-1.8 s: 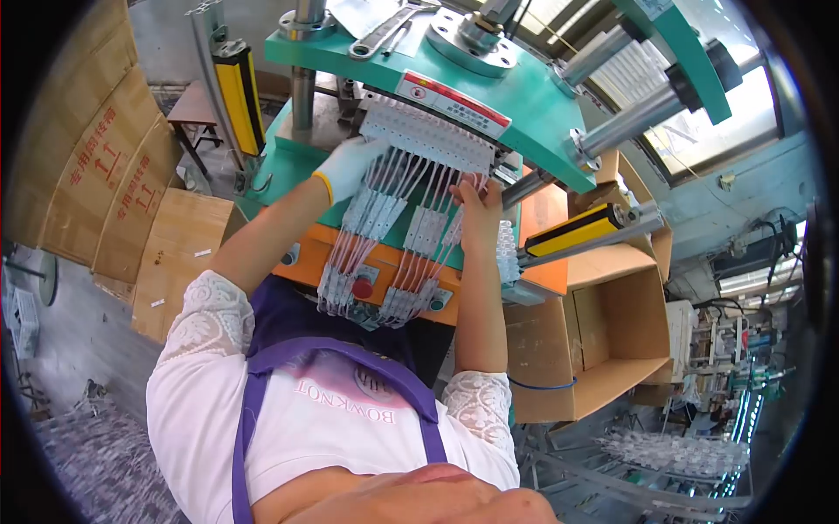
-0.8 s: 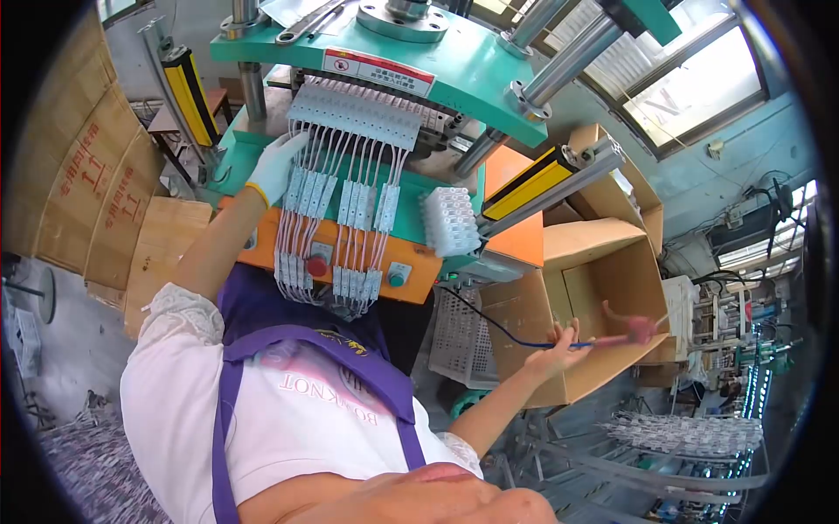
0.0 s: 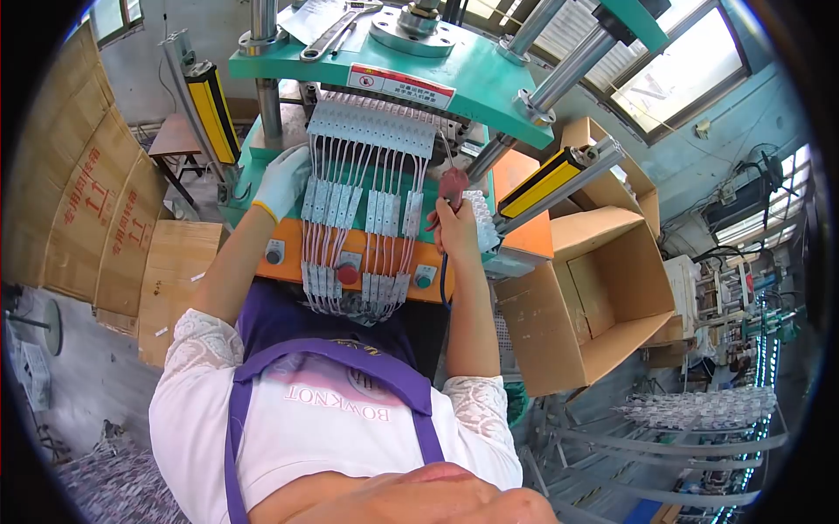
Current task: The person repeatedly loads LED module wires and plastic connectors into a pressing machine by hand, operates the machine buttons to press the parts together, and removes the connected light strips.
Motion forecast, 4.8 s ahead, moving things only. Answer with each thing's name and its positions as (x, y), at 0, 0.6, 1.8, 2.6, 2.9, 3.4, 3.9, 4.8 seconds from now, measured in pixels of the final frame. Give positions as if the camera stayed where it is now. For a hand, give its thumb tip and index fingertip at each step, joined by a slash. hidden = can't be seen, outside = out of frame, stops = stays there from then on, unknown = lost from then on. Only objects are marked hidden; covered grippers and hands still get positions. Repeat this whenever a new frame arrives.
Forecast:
bundle of white wired LED module strings: (364, 210) (365, 210) (366, 206) (378, 187) stops
white plastic connector strip: hidden hidden hidden hidden hidden hidden (462, 193) (352, 110)
left hand: (304, 150)/(315, 145) (310, 150)/(321, 146) (322, 136)/(318, 122) (352, 108)/(344, 102) (342, 122)/(348, 110) (340, 125)/(347, 109) (333, 139)/(333, 124) (352, 128)/(347, 109)
right hand: (440, 197)/(445, 206) (433, 198)/(449, 200) (588, 283)/(597, 284) (431, 141)/(440, 144) (431, 148)/(442, 146) (440, 135)/(436, 121) (449, 189)/(460, 175) (424, 174)/(436, 158)

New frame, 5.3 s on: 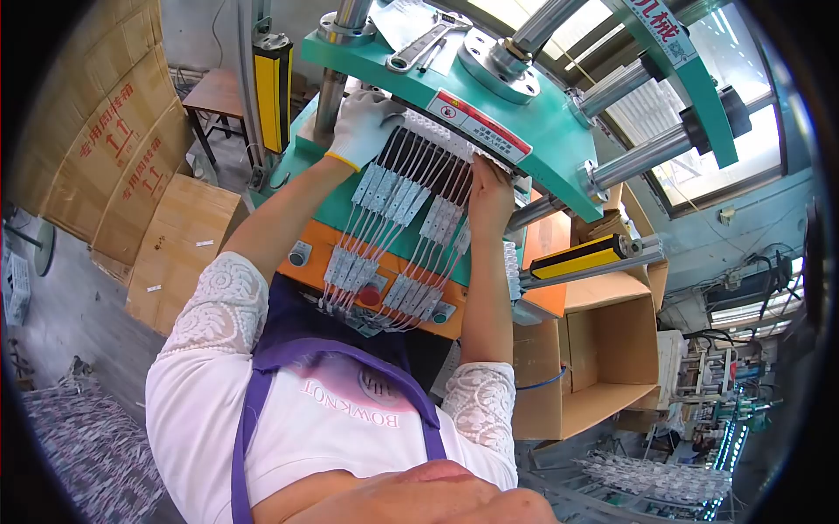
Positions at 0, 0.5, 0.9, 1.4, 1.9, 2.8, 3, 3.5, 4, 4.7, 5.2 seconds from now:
left hand: (400, 121)/(399, 113) (399, 117)/(398, 114) (399, 121)/(397, 118) (383, 131)/(401, 120) (306, 251)/(327, 216) (359, 229)/(349, 193) (355, 158)/(350, 141) (380, 210)/(395, 209) (368, 211)/(378, 205) (409, 138)/(419, 128) (399, 142)/(413, 130)
right hand: (473, 167)/(472, 156) (461, 164)/(460, 149) (454, 170)/(445, 139) (451, 162)/(445, 137) (443, 307)/(453, 273) (442, 277)/(456, 267) (483, 241)/(484, 241) (475, 241)/(475, 237) (486, 252)/(487, 245) (495, 186)/(500, 179) (484, 174)/(484, 163)

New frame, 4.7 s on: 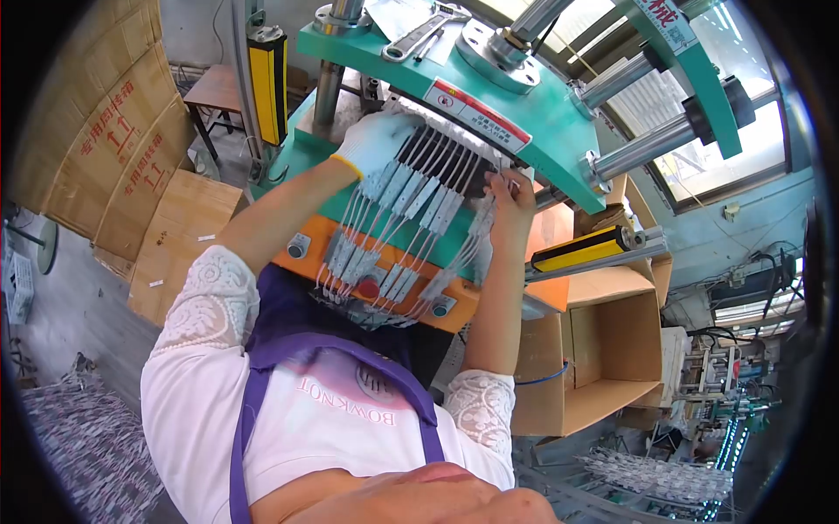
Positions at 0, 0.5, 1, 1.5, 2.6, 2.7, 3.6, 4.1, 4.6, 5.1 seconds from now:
left hand: (407, 129)/(417, 119) (398, 133)/(412, 121) (396, 139)/(413, 123) stops
right hand: (495, 176)/(500, 169) (484, 165)/(484, 154) (486, 173)/(493, 174) (518, 173)/(522, 168) (564, 453)/(608, 381) (575, 433)/(611, 366) (571, 373)/(596, 349) (544, 339)/(574, 339) (500, 271)/(524, 294) (473, 267)/(488, 254)

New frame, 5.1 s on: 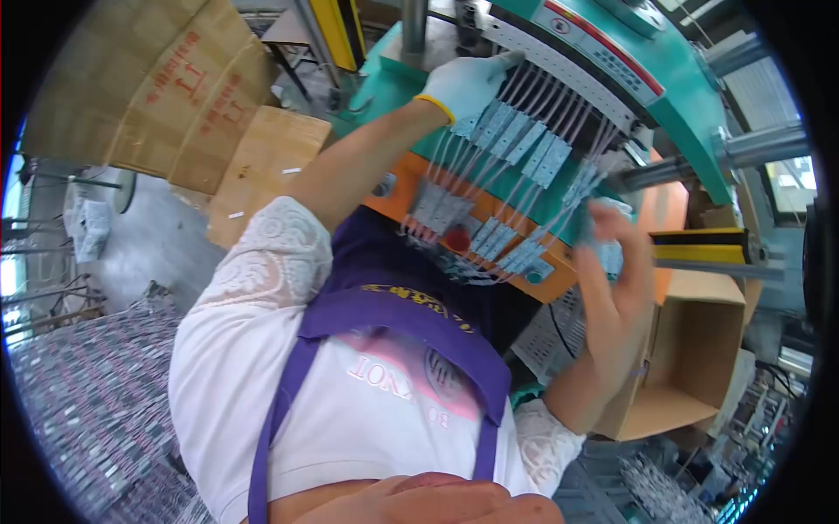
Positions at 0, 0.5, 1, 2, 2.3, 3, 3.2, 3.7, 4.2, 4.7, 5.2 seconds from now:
white plastic connector strip: hidden (611, 207) (572, 124) (533, 52) (537, 54) (529, 49) (529, 49) (529, 49) (529, 49) hidden hidden
white plastic connector strip: hidden hidden (609, 205) (600, 93) (601, 96) (601, 100) (601, 100) (601, 100) (601, 100) hidden hidden
left hand: (500, 76)/(518, 56) (559, 154)/(568, 135) (549, 111)/(554, 99) (517, 49)/(513, 42) (534, 73)/(530, 54) (372, 189)/(402, 147) (374, 186)/(404, 149) (453, 144)/(441, 104) (481, 80)/(476, 77) (520, 93)/(531, 99) (458, 55)/(470, 69)
right hand: (582, 248)/(602, 233) (602, 213)/(618, 207) (584, 189)/(615, 182) (588, 99)/(587, 88) (582, 107)/(582, 90) (536, 282)/(557, 243) (538, 281)/(559, 240) (591, 235)/(610, 220) (607, 163)/(620, 158) (618, 144)/(612, 147) (615, 170)/(614, 176)

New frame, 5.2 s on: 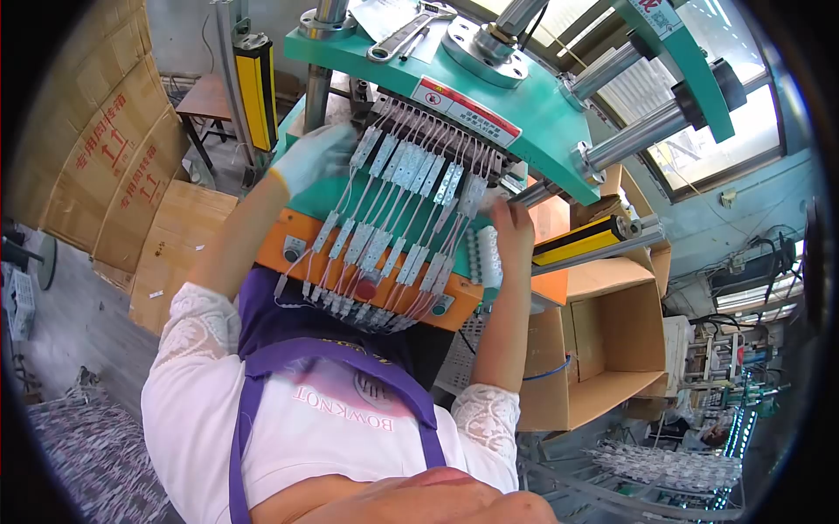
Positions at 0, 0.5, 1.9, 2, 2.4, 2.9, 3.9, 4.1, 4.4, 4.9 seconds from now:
white plastic connector strip: hidden hidden (493, 221) (457, 200) (398, 119) (414, 119) (410, 116) stops
white plastic connector strip: hidden hidden hidden hidden (488, 235) (469, 147) stops
left hand: (353, 131)/(362, 140) (379, 171)/(374, 165) (432, 177)/(435, 155) (449, 196)/(452, 179) (407, 129)/(393, 100) (397, 111)/(389, 107) (426, 144)/(420, 121) (404, 167)/(405, 131) (292, 250)/(312, 214) (299, 244)/(317, 201)
right hand: (490, 203)/(491, 208) (453, 209)/(455, 202) (478, 222)/(497, 200) (452, 213)/(478, 182) (483, 239)/(493, 228) (449, 168)/(456, 153) (453, 152)/(449, 137) (456, 180)/(457, 163) (443, 311)/(450, 272) (443, 303)/(455, 265)

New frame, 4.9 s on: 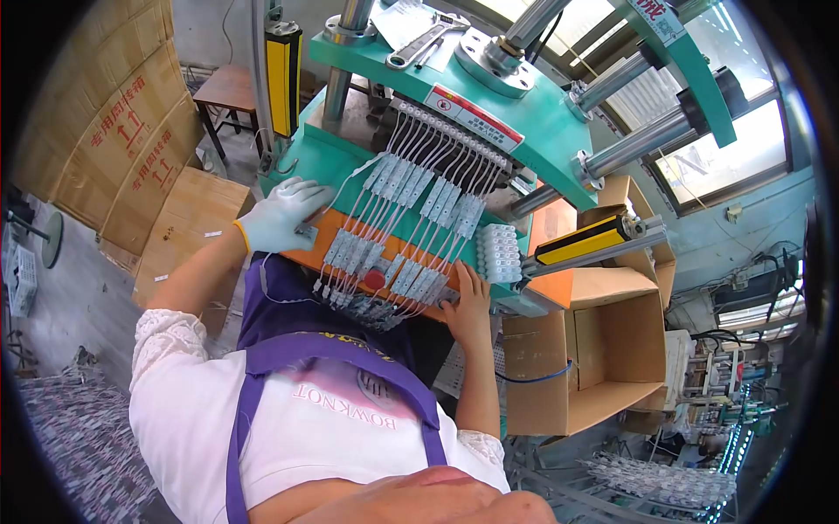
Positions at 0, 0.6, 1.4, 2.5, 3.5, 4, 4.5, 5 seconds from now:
white plastic connector strip: hidden hidden hidden hidden (415, 116) (433, 121) (436, 120) (426, 113)
white plastic connector strip: hidden hidden hidden hidden (493, 235) (479, 154) (486, 145) (486, 147)
left hand: (311, 230)/(332, 189) (368, 232)/(369, 227) (422, 155)/(434, 152) (397, 123)/(417, 116) (419, 136)/(409, 99) (420, 114)/(412, 105) (421, 114)/(413, 107) (423, 132)/(424, 115)
right hand: (448, 298)/(462, 261) (461, 241)/(461, 242) (488, 183)/(485, 179) (482, 179)/(490, 165) (490, 242)/(500, 231) (464, 175)/(473, 160) (478, 150)/(474, 136) (462, 156)/(456, 131)

